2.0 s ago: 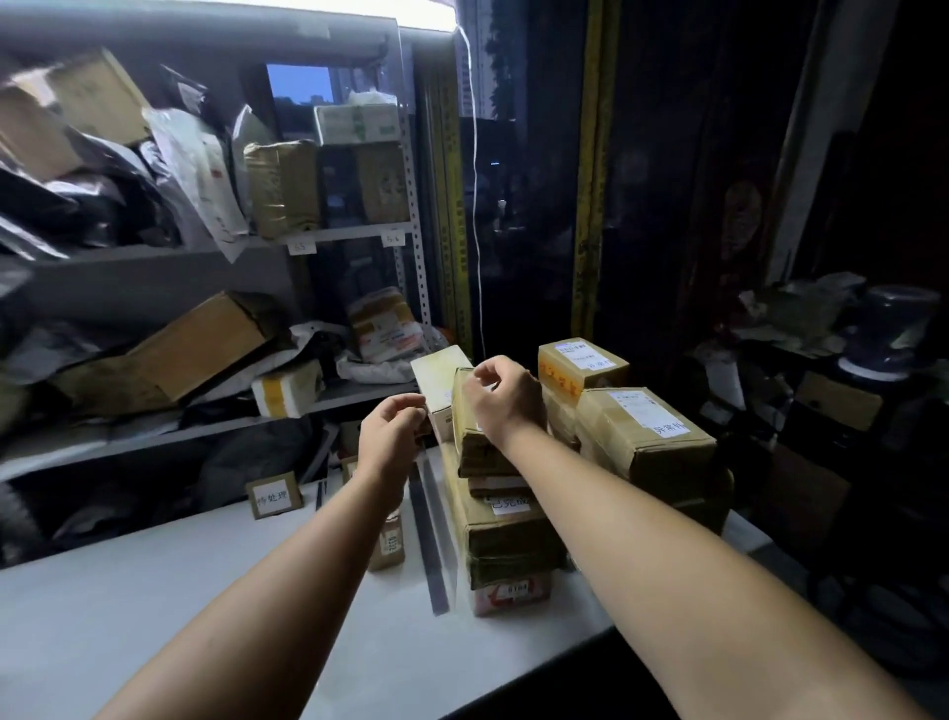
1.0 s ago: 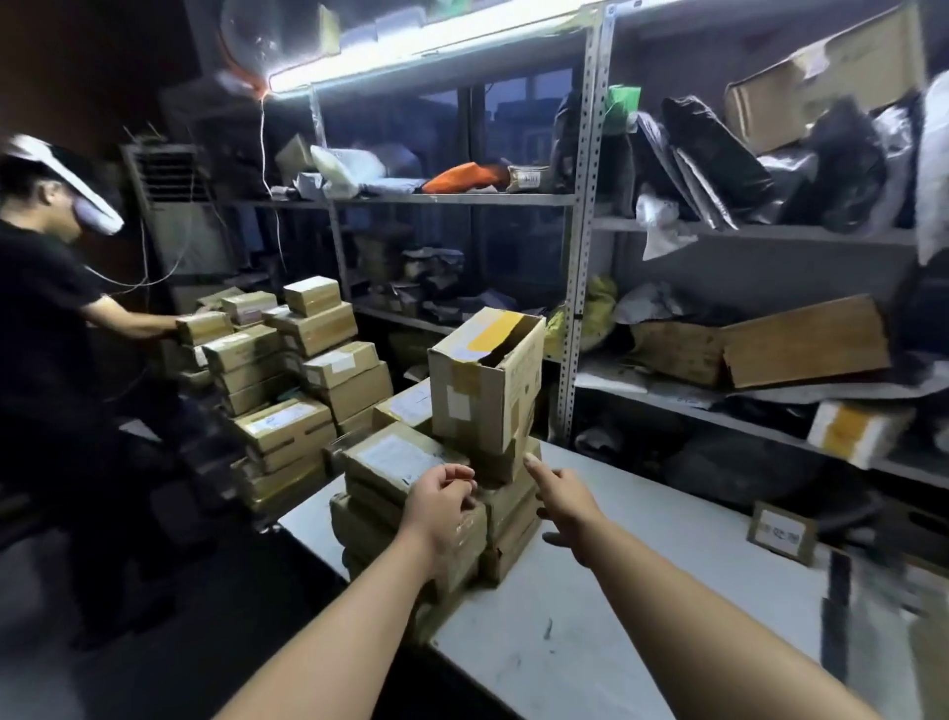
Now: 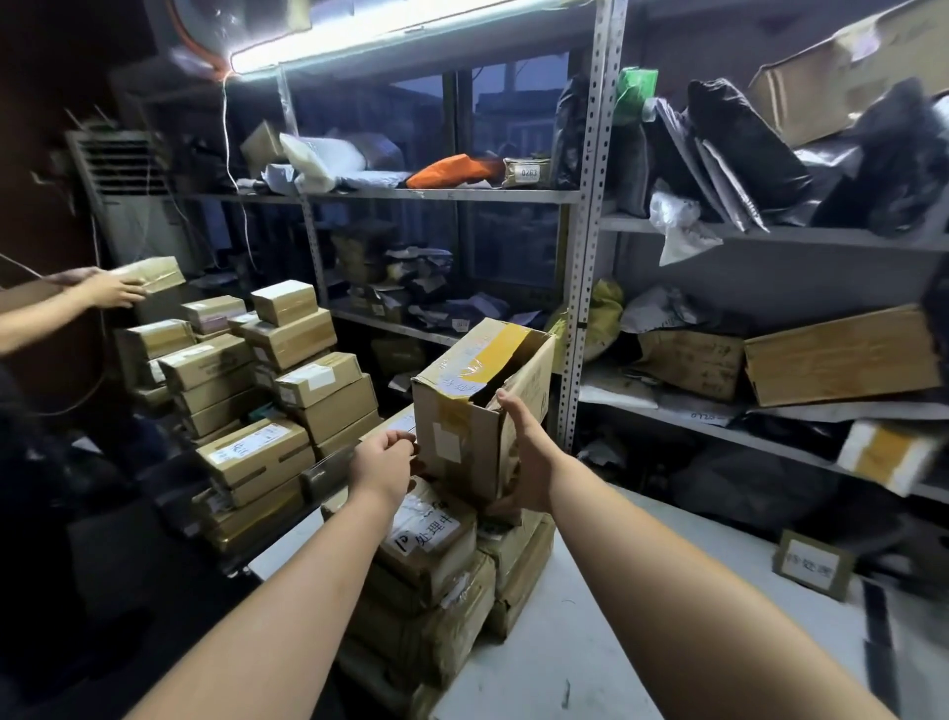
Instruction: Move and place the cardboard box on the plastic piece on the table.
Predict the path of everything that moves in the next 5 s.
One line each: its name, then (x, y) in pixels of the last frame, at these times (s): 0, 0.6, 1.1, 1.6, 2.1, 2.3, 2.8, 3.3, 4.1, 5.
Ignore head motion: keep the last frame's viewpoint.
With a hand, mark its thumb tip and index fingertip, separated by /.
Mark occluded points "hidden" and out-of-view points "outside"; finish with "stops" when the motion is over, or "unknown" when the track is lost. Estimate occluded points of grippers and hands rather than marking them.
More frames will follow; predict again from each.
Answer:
open cardboard box with yellow tape: (482, 405) (594, 431) (781, 479) outside outside outside outside outside outside hidden
left hand: (402, 446)/(418, 441) (498, 458)/(509, 466) (716, 491)/(702, 506) outside outside outside outside outside outside (527, 581)/(543, 576)
right hand: (487, 389)/(502, 429) (673, 443)/(600, 459) (903, 563)/(818, 535) outside outside outside outside outside outside (569, 586)/(589, 572)

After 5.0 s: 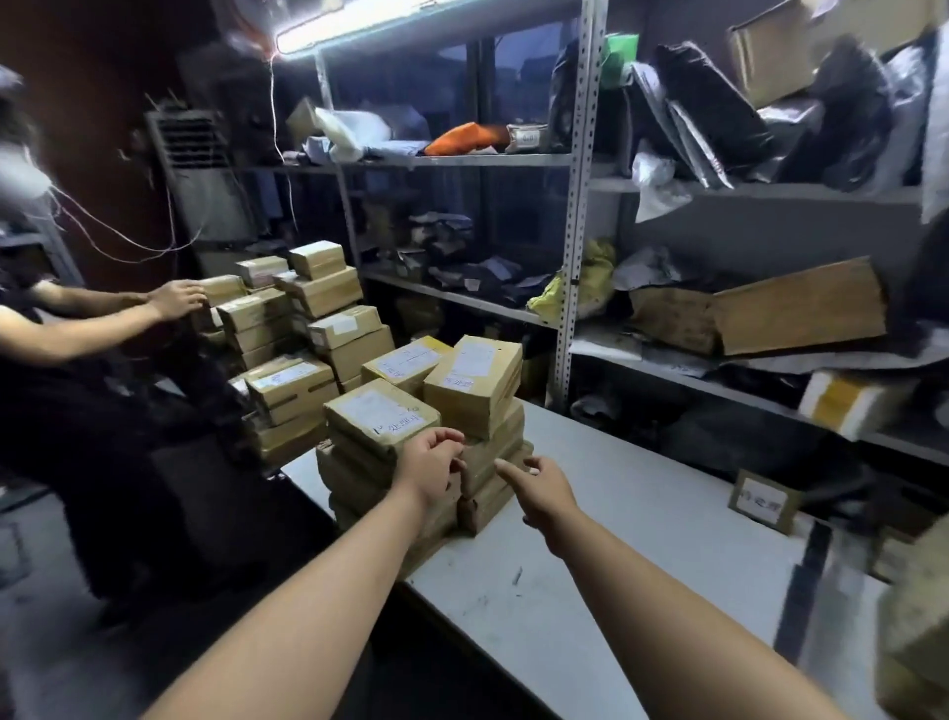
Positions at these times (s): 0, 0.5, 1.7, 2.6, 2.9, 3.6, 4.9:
smooth cardboard box with white labels: (474, 384) (484, 387) (601, 419) outside outside outside hidden
left hand: (454, 448)/(465, 444) (419, 360)/(430, 359) (529, 385)/(535, 389) outside outside outside (362, 443)/(372, 442)
right hand: (490, 458)/(520, 461) (482, 383)/(504, 417) (620, 437)/(602, 453) outside outside outside (403, 442)/(448, 440)

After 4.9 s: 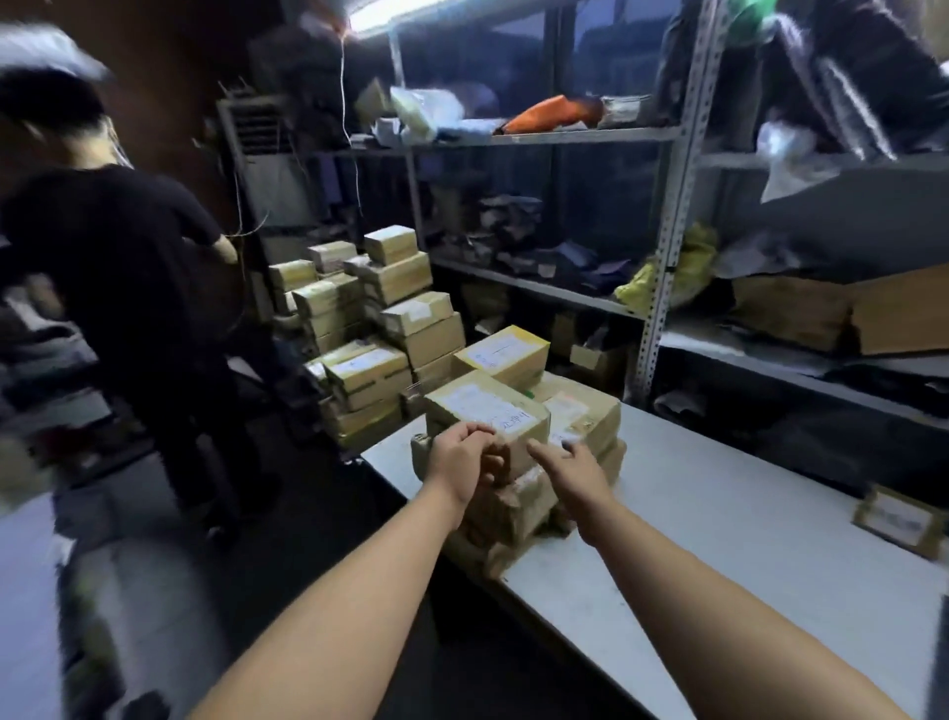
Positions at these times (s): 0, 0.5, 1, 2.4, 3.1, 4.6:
flat cardboard box with black handwriting: (486, 420) (492, 415) (732, 459) outside outside outside
crumpled cardboard box with clear tape: (504, 499) (504, 499) (504, 499) (504, 499) (504, 499) (584, 502)
left hand: (486, 441)/(498, 440) (440, 417)/(450, 417) (727, 432)/(647, 432) outside (913, 626)/(936, 621) (550, 420)/(561, 423)
right hand: (523, 440)/(560, 438) (499, 449)/(547, 396) (739, 511)/(830, 464) outside (924, 651)/outside (626, 488)/(646, 498)

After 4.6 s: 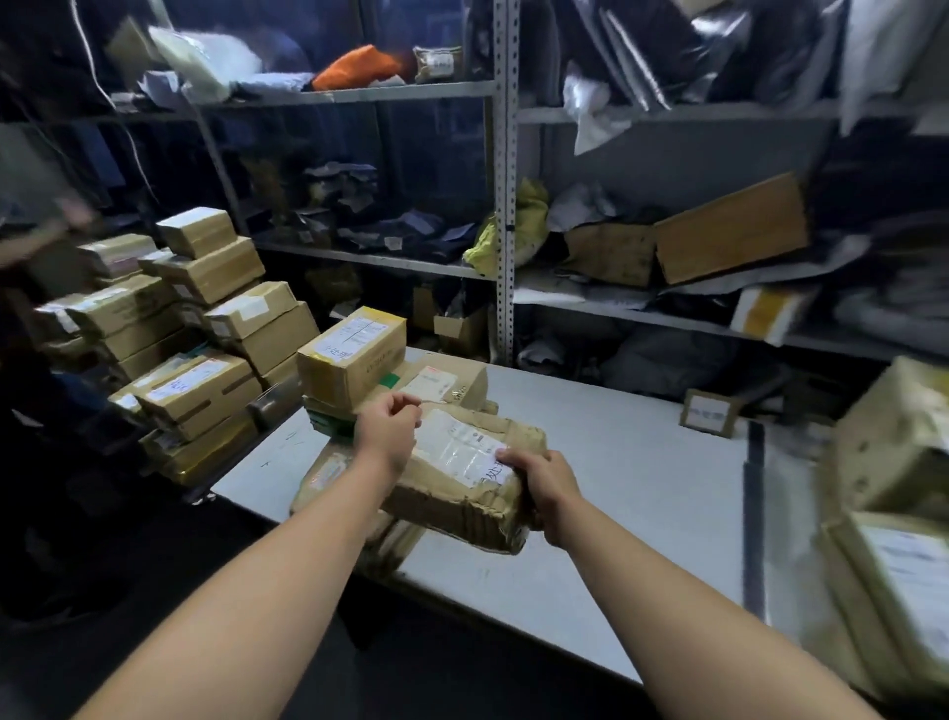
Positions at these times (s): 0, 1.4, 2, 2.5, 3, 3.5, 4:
crumpled cardboard box with clear tape: (461, 475) outside outside outside (794, 477) (628, 441) (678, 461)
left hand: (409, 404)/(420, 404) (914, 507)/(938, 510) (881, 551)/(910, 562) (898, 532)/(876, 537) (774, 466)/(714, 456) (613, 422)/(606, 432) (665, 446)/(647, 434)
right hand: (495, 453)/(516, 456) outside outside outside (854, 514)/(882, 532) (690, 448)/(688, 468) (718, 474)/(719, 472)

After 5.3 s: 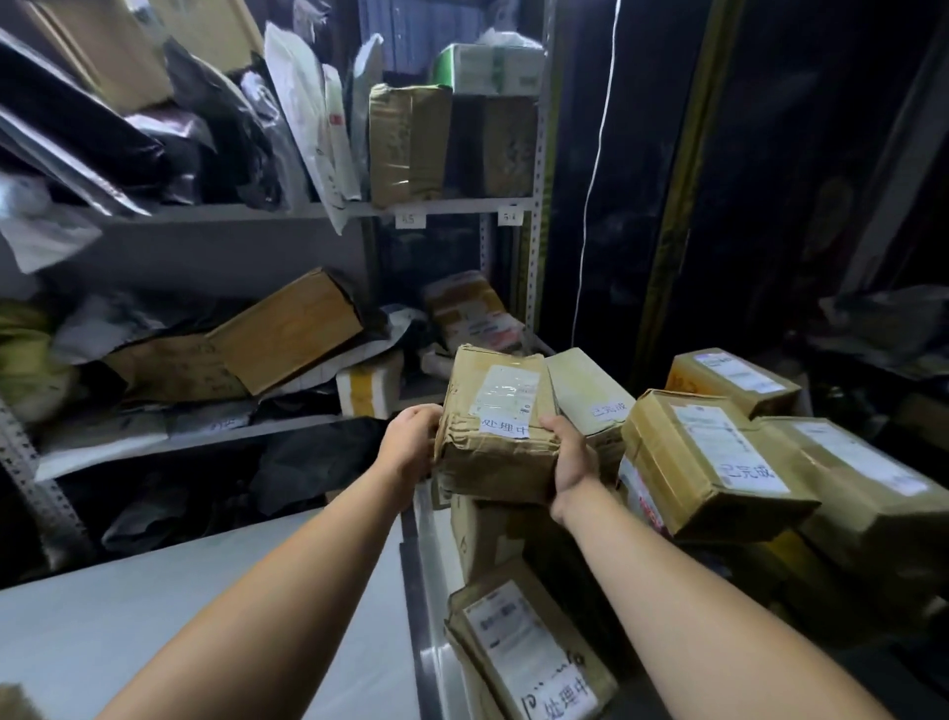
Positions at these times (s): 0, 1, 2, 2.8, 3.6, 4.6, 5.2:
open cardboard box with yellow tape: (497, 531) (511, 530) (482, 505) (346, 507) (347, 572) (328, 571) (328, 571)
crumpled cardboard box with clear tape: (498, 423) (512, 422) (515, 416) (437, 438) (447, 490) (492, 498) (497, 508)
left hand: (443, 416)/(458, 423) (473, 465)/(454, 506) (471, 485)/(492, 498) (308, 526)/(327, 526) (298, 583)/(316, 588) (508, 615)/(452, 616) (509, 621)/(495, 632)
right hand: (533, 420)/(528, 430) (546, 414)/(541, 425) (551, 412)/(544, 421) (473, 429)/(469, 439) (478, 486)/(482, 497) (534, 484)/(524, 489) (537, 493)/(525, 501)

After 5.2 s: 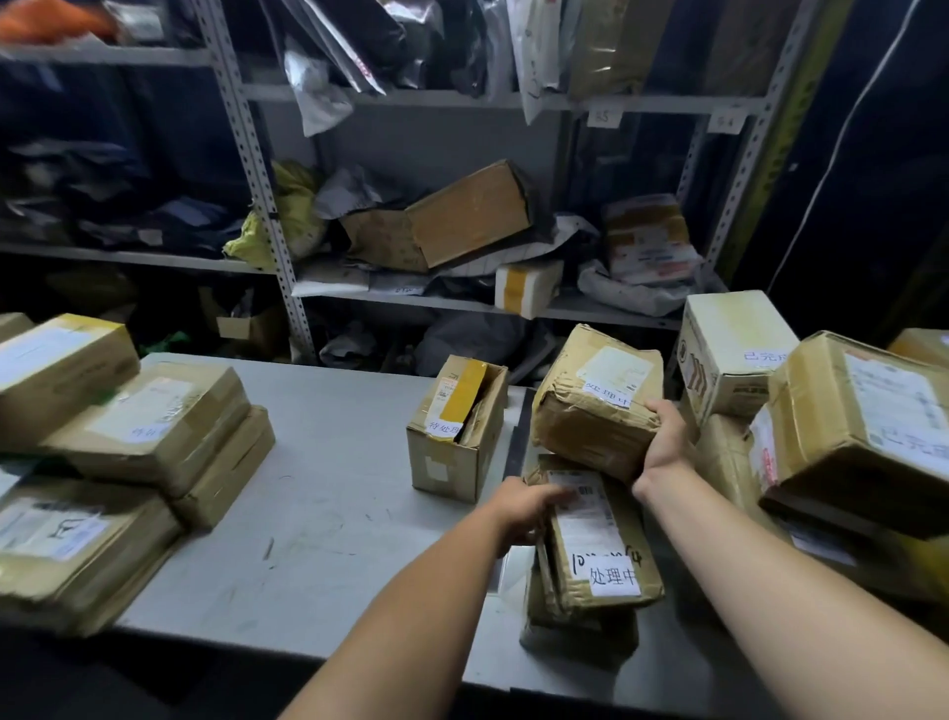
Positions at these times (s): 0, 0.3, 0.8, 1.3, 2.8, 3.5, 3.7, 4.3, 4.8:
flat cardboard box with black handwriting: (593, 537) (576, 527) (585, 532) (581, 539) (581, 539) (581, 539) (581, 539) hidden hidden
crumpled cardboard box with clear tape: (598, 402) (614, 396) (619, 382) (599, 389) (557, 365) (547, 358) (545, 341) (415, 278) (408, 284)
small narrow cardboard box: (579, 455) (579, 455) (579, 455) (579, 455) (602, 436) (605, 418) (606, 388) (464, 400) (448, 405)
left hand: (576, 494)/(563, 503) (558, 493)/(555, 498) (572, 475)/(563, 484) (530, 375)/(541, 405) (525, 367)/(532, 377) (508, 364)/(520, 372) (504, 344)/(517, 354) (367, 282)/(388, 292) (354, 288)/(377, 297)
right hand: (640, 397)/(629, 409) (655, 399)/(641, 414) (661, 377)/(642, 397) (630, 387)/(627, 399) (595, 417)/(604, 421) (584, 410)/(613, 426) (590, 366)/(621, 386) (481, 349)/(495, 357) (467, 351)/(464, 364)

